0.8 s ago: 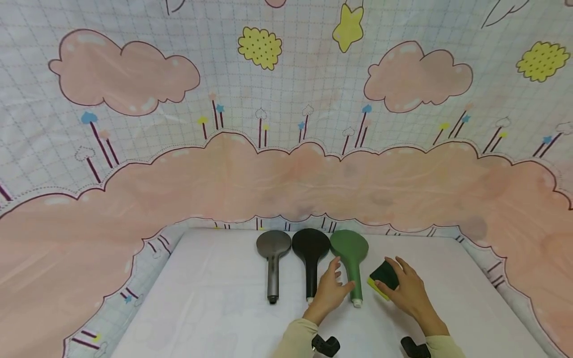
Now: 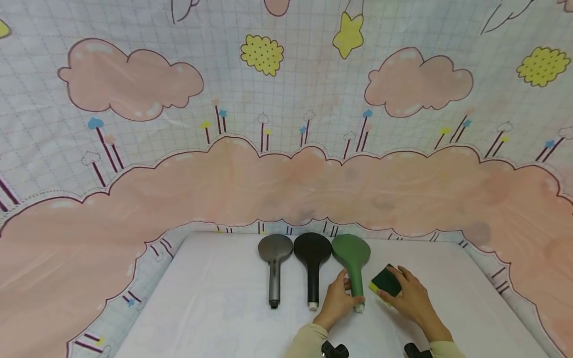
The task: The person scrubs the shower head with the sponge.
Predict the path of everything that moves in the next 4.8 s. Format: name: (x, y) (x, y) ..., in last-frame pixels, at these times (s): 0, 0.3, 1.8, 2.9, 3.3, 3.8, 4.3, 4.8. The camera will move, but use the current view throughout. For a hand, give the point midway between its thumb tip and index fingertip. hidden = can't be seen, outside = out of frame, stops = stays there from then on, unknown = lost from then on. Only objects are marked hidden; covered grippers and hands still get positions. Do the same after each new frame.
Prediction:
green shower head: (353, 260) (353, 260) (358, 250) (349, 235) (346, 232) (337, 226) (330, 226) (324, 228)
green and yellow sponge: (386, 284) (387, 283) (386, 283) (388, 266) (389, 261) (388, 250) (366, 252) (349, 251)
left hand: (350, 282) (350, 284) (351, 279) (336, 271) (332, 269) (322, 266) (311, 270) (305, 269)
right hand: (376, 279) (377, 281) (377, 283) (378, 266) (378, 261) (377, 254) (353, 255) (337, 257)

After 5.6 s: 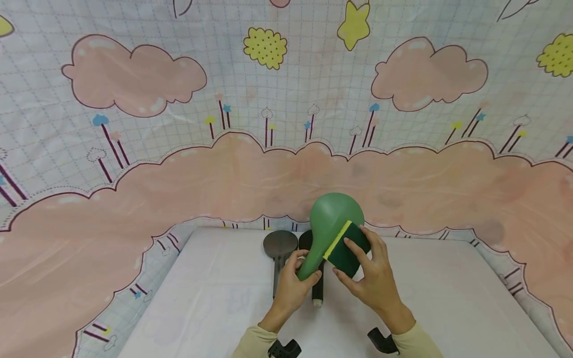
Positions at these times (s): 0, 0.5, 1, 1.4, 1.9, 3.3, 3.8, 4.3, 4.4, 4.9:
green shower head: (330, 228) (329, 228) (329, 233) (328, 237) (329, 237) (329, 237) (327, 239) (327, 244) stops
green and yellow sponge: (347, 250) (342, 254) (352, 245) (358, 244) (345, 256) (355, 253) (350, 255) (360, 247) (364, 245) (364, 242)
left hand: (311, 261) (309, 262) (305, 266) (304, 269) (305, 269) (305, 273) (302, 275) (301, 279) stops
right hand: (334, 255) (328, 260) (340, 250) (346, 248) (333, 263) (344, 258) (339, 261) (349, 251) (351, 250) (355, 247)

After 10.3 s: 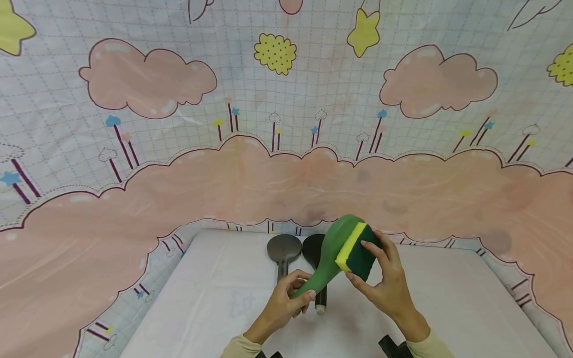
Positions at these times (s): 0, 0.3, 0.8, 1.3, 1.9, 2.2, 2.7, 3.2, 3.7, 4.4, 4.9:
green and yellow sponge: (357, 252) (362, 249) (369, 243) (367, 246) (360, 253) (366, 249) (379, 245) (373, 249) (361, 255) (351, 264) (350, 263)
right hand: (349, 259) (352, 255) (363, 246) (361, 250) (350, 260) (356, 255) (372, 247) (365, 253) (350, 264) (337, 272) (339, 272)

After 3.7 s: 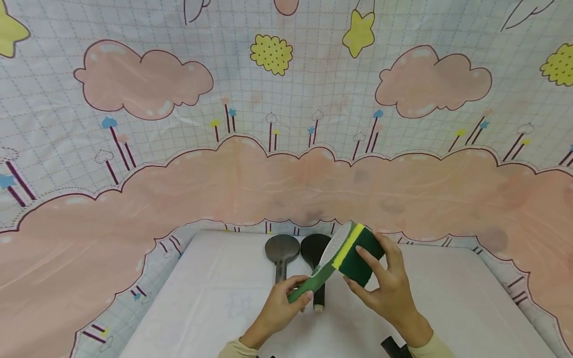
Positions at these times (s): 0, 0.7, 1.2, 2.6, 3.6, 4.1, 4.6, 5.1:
green shower head: (331, 256) (331, 248) (328, 244) (324, 243) (324, 248) (328, 250) (331, 255) (333, 253)
green and yellow sponge: (358, 255) (348, 263) (348, 263) (354, 265) (354, 262) (355, 257) (363, 249) (354, 253)
left hand: (307, 286) (308, 281) (308, 281) (299, 275) (297, 277) (300, 279) (302, 282) (306, 282)
right hand: (347, 264) (335, 272) (336, 271) (341, 272) (338, 268) (341, 264) (349, 256) (340, 260)

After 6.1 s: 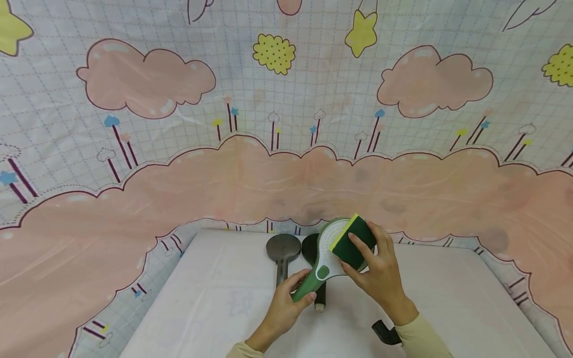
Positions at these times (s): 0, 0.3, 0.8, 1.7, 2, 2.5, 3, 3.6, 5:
green shower head: (336, 253) (338, 252) (338, 252) (343, 256) (342, 255) (338, 251) (335, 246) (334, 240) (335, 237)
green and yellow sponge: (354, 243) (347, 246) (347, 245) (341, 248) (340, 250) (352, 251) (365, 248) (347, 259) (347, 258)
left hand: (308, 281) (310, 279) (310, 279) (313, 282) (313, 281) (311, 279) (308, 276) (308, 270) (309, 266)
right hand: (339, 249) (332, 254) (333, 253) (327, 255) (326, 258) (338, 258) (350, 254) (333, 266) (333, 266)

